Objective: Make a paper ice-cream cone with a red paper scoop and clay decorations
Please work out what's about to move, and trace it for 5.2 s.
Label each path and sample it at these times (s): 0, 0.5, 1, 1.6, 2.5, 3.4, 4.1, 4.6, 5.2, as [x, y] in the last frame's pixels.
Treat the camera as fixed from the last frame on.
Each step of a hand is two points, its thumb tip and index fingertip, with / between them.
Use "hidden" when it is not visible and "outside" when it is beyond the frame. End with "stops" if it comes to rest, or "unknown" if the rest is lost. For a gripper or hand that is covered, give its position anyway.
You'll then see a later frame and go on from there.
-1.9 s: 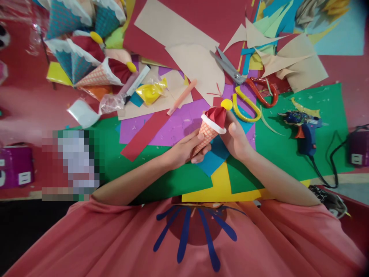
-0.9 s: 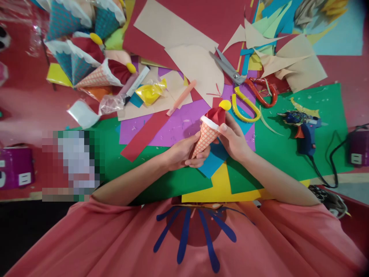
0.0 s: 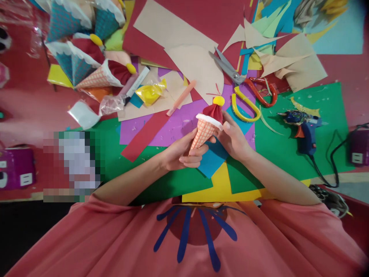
peach paper ice-cream cone with red scoop, white trim and yellow topper: [208, 125] [214, 125] [202, 129] [202, 135] [196, 129] [199, 137] [200, 136] [200, 136] [198, 130]
left hand: [204, 126]/[213, 143] [203, 130]/[212, 134] [194, 129]/[200, 117] [201, 132]/[201, 122] [190, 131]/[197, 113] [195, 138]/[194, 111] [202, 140]/[195, 117] [202, 138]/[194, 117] [196, 130]/[190, 112]
right hand: [223, 121]/[210, 113] [219, 124]/[215, 107] [207, 146]/[208, 113] [200, 139]/[206, 124] [197, 147]/[197, 135] [203, 133]/[200, 146] [199, 136]/[204, 145] [199, 135]/[207, 145] [198, 136]/[202, 141]

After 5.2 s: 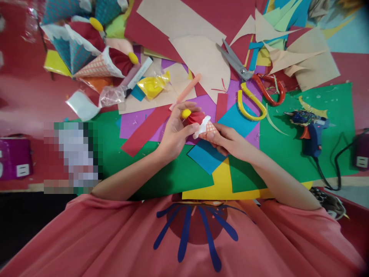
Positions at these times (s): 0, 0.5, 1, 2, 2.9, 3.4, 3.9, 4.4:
left hand: [201, 127]/[195, 107] [206, 130]/[200, 119] [207, 133]/[200, 122] [201, 127]/[195, 109] [208, 136]/[202, 118] [205, 133]/[200, 116] [203, 130]/[199, 114] [206, 139]/[200, 115]
right hand: [202, 133]/[206, 138] [206, 128]/[207, 141] [205, 130]/[211, 144] [204, 131]/[206, 138] [205, 130]/[213, 142] [204, 132]/[212, 142] [209, 127]/[216, 142] [207, 130]/[215, 143]

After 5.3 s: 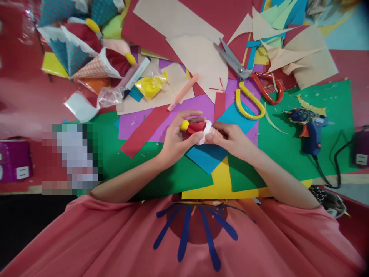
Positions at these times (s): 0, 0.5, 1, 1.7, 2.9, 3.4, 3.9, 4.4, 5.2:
left hand: [204, 135]/[200, 115] [198, 128]/[194, 107] [205, 135]/[199, 114] [205, 133]/[200, 117] [202, 128]/[197, 113] [205, 132]/[199, 117] [205, 131]/[199, 119] [205, 130]/[198, 118] [206, 133]/[192, 104]

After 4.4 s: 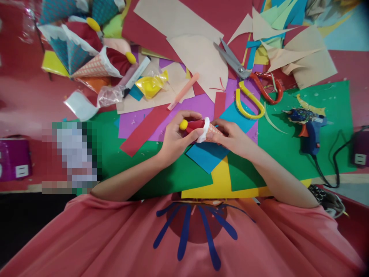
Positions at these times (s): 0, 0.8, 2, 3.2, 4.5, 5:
peach paper ice-cream cone with red scoop, white trim and yellow topper: [203, 129] [204, 127] [203, 128] [204, 127] [208, 116] [205, 122]
left hand: [205, 129]/[198, 117] [206, 132]/[192, 103] [204, 135]/[194, 104] [203, 131]/[199, 109] [201, 135]/[208, 118] [202, 131]/[199, 126]
right hand: [202, 134]/[209, 135] [204, 130]/[208, 136] [201, 132]/[211, 137] [202, 131]/[213, 136] [204, 126]/[211, 125] [200, 134]/[209, 126]

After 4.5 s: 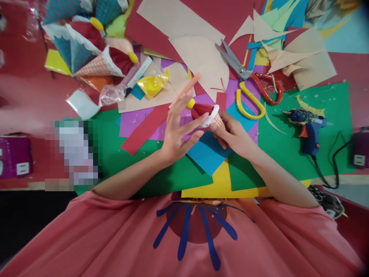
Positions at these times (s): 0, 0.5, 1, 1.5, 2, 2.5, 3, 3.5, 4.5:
peach paper ice-cream cone with red scoop, white trim and yellow topper: [209, 116] [205, 122] [205, 124] [206, 126] [207, 126] [207, 126] [206, 126] [205, 124] [207, 127]
left hand: [201, 135]/[209, 118] [203, 130]/[199, 126] [203, 129]/[200, 128] [203, 132]/[204, 132] [204, 132]/[201, 133] [203, 130]/[202, 133] [204, 128]/[201, 131] [197, 121]/[197, 120] [205, 133]/[203, 133]
right hand: [205, 125]/[211, 125] [201, 133]/[209, 125] [200, 135]/[210, 127] [204, 128]/[212, 135] [201, 131]/[208, 133] [201, 130]/[210, 134] [202, 129]/[213, 133] stops

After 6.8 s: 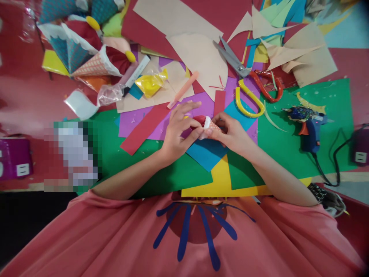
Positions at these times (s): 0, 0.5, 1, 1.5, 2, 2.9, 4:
left hand: [203, 128]/[200, 132] [203, 128]/[200, 132] [202, 126]/[200, 130] [198, 120]/[196, 121] [199, 122]/[196, 125] [203, 129]/[200, 131] [203, 126]/[199, 130]

